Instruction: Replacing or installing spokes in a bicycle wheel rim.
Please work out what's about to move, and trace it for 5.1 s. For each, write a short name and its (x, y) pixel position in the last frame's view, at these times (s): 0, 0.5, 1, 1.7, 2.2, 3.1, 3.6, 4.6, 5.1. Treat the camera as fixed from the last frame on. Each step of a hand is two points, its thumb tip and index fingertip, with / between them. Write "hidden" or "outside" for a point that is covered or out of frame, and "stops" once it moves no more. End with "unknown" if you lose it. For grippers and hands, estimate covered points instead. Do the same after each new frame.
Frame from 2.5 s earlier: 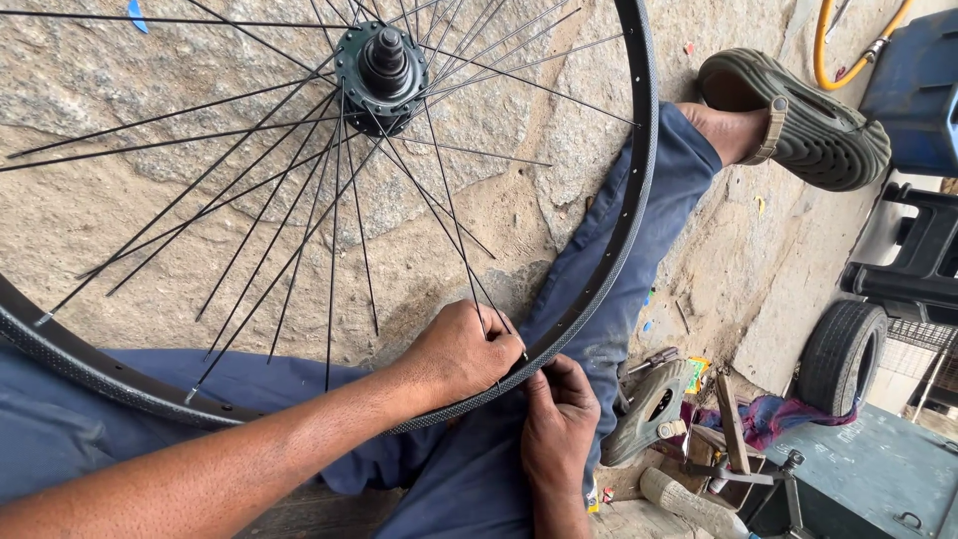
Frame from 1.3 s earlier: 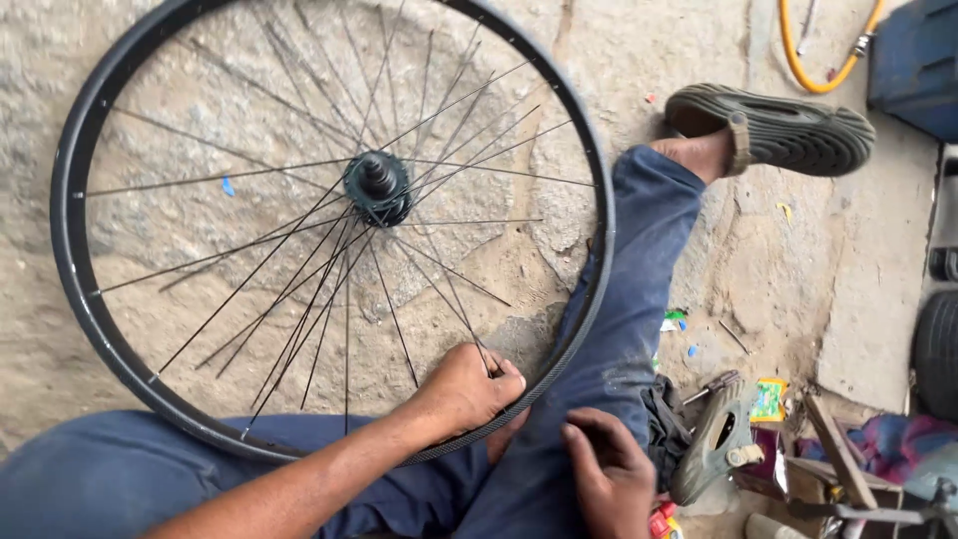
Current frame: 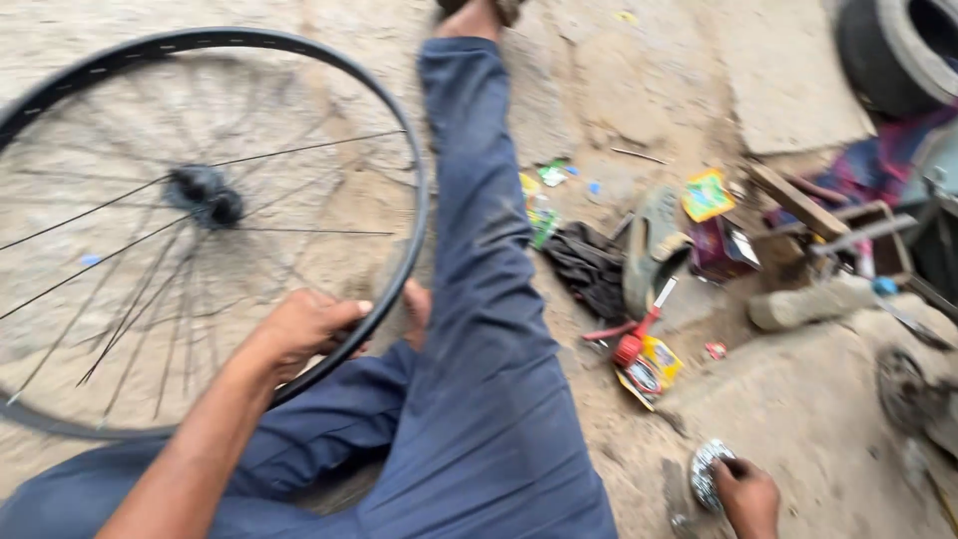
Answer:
black spoked bicycle wheel: (202, 217) (167, 188) (152, 211) (182, 211) (177, 210) (158, 208) (161, 206) (105, 212) (122, 212)
left hand: (363, 308)/(364, 331) (335, 259)/(335, 280) (326, 285)/(338, 293) (317, 275)/(327, 276) (313, 280)/(321, 286) (306, 294)/(308, 309) (307, 300)/(306, 304) (252, 324)/(261, 344) (208, 264)/(217, 269)

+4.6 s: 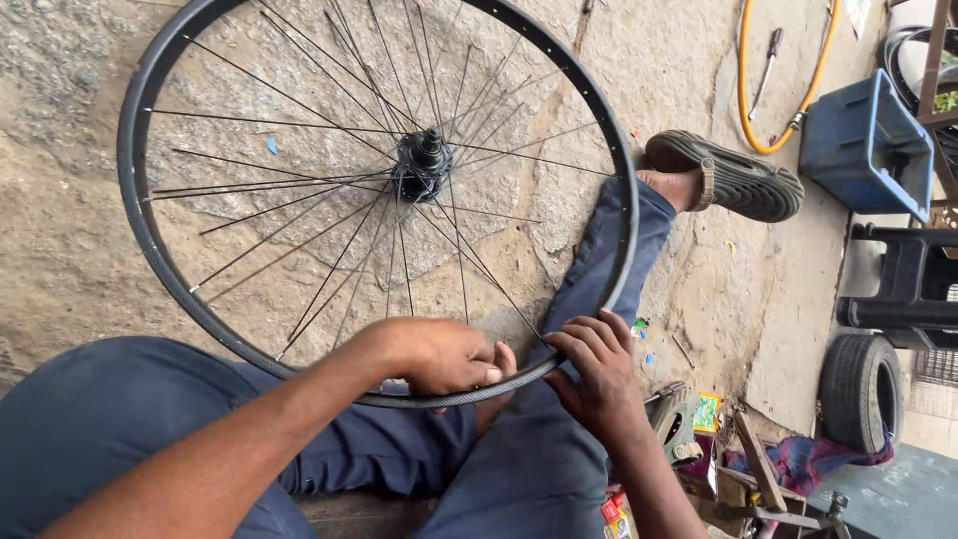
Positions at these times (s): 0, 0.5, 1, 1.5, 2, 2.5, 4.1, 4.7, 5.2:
black spoked bicycle wheel: (401, 177) (401, 179) (416, 185) (418, 185) (417, 182) (428, 187) (425, 186) (429, 188) (422, 184)
left hand: (495, 376)/(477, 393) (465, 285)/(453, 286) (439, 261)/(436, 269) (445, 254)/(441, 264) (444, 236)/(436, 252) (445, 253)/(443, 270) (534, 339)/(541, 353) (545, 355)/(542, 353) (534, 345)/(528, 353)
right hand: (542, 373)/(551, 335) (427, 430)/(413, 402) (530, 181)/(521, 161) (500, 188)/(497, 190) (521, 202)/(518, 211) (500, 183)/(475, 170) unknown

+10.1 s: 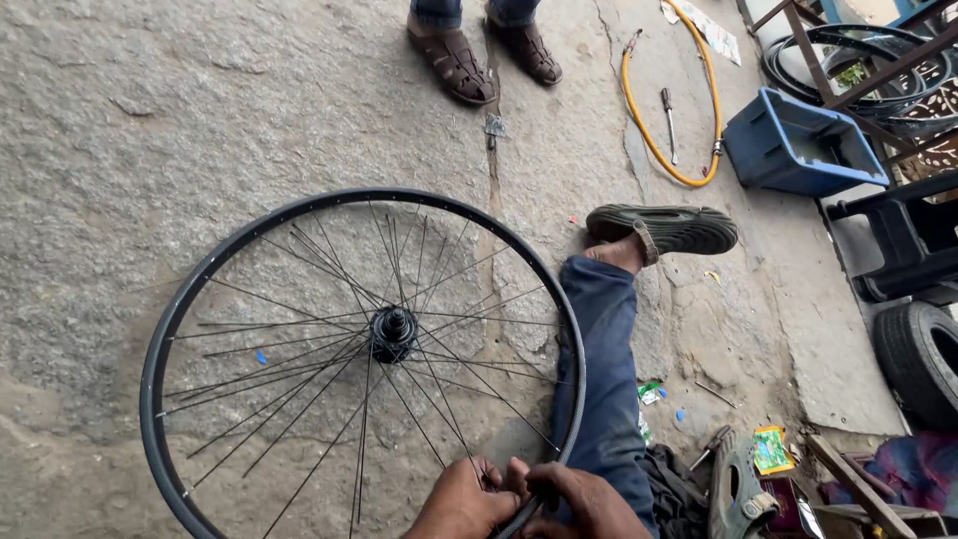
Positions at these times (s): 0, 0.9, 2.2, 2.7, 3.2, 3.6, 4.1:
black spoked bicycle wheel: (377, 352) (468, 389) (340, 345) (355, 348) (355, 349) (351, 342) (346, 348)
left hand: (529, 479)/(493, 498) (437, 478)/(422, 467) (478, 435)/(472, 444) (474, 427)/(468, 434) (478, 431)/(471, 436) (463, 452)/(462, 444) (465, 475)/(462, 473)
right hand: (532, 531)/(527, 477) outside unknown

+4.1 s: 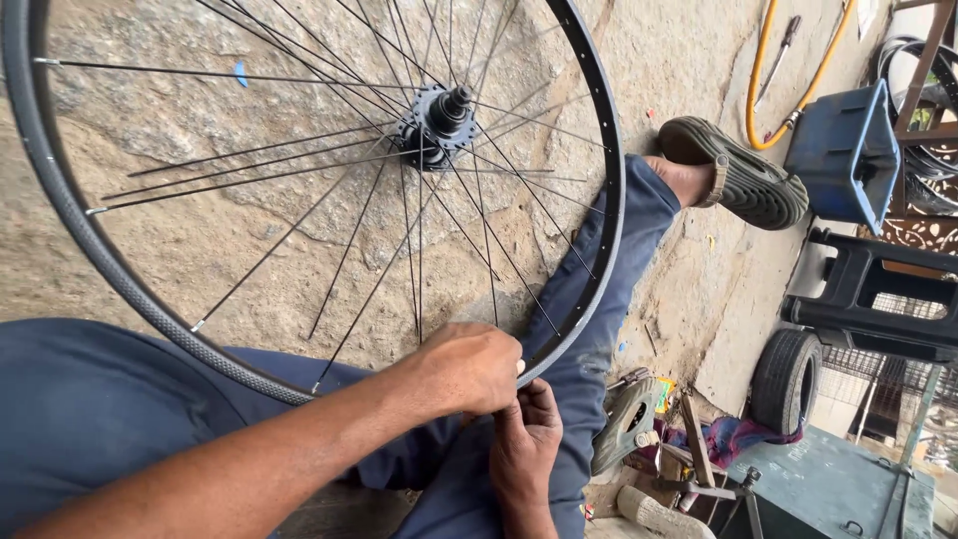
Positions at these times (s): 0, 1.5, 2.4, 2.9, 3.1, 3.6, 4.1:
black spoked bicycle wheel: (392, 142) (400, 135) (421, 148) (416, 158) (419, 160) (415, 172) (429, 184)
left hand: (497, 399)/(485, 388) (501, 395)/(482, 395) (519, 396)/(487, 401) (489, 413)/(488, 410) (487, 424)/(483, 413) (499, 416)/(489, 411) (505, 424)/(488, 417)
right hand: (509, 392)/(514, 380) (490, 399)/(494, 388) (625, 151)/(626, 126) (635, 129)/(632, 113) (613, 84)/(618, 66) (599, 69)/(604, 56) (570, 23)/(576, 8)

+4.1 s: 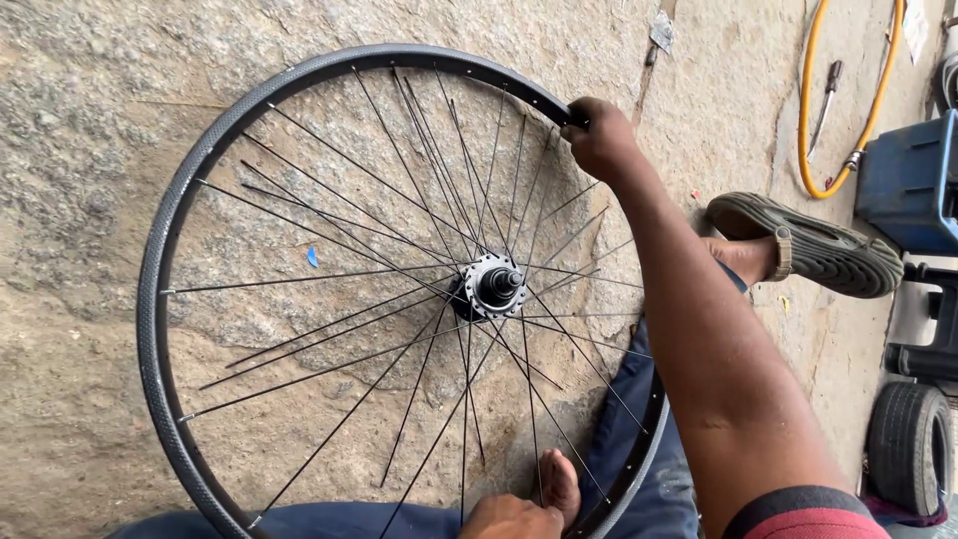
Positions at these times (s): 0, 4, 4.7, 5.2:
black spoked bicycle wheel: (449, 296) (483, 279) (453, 277) (450, 269)
right hand: (564, 128)/(569, 113) (459, 40)/(451, 31) unknown

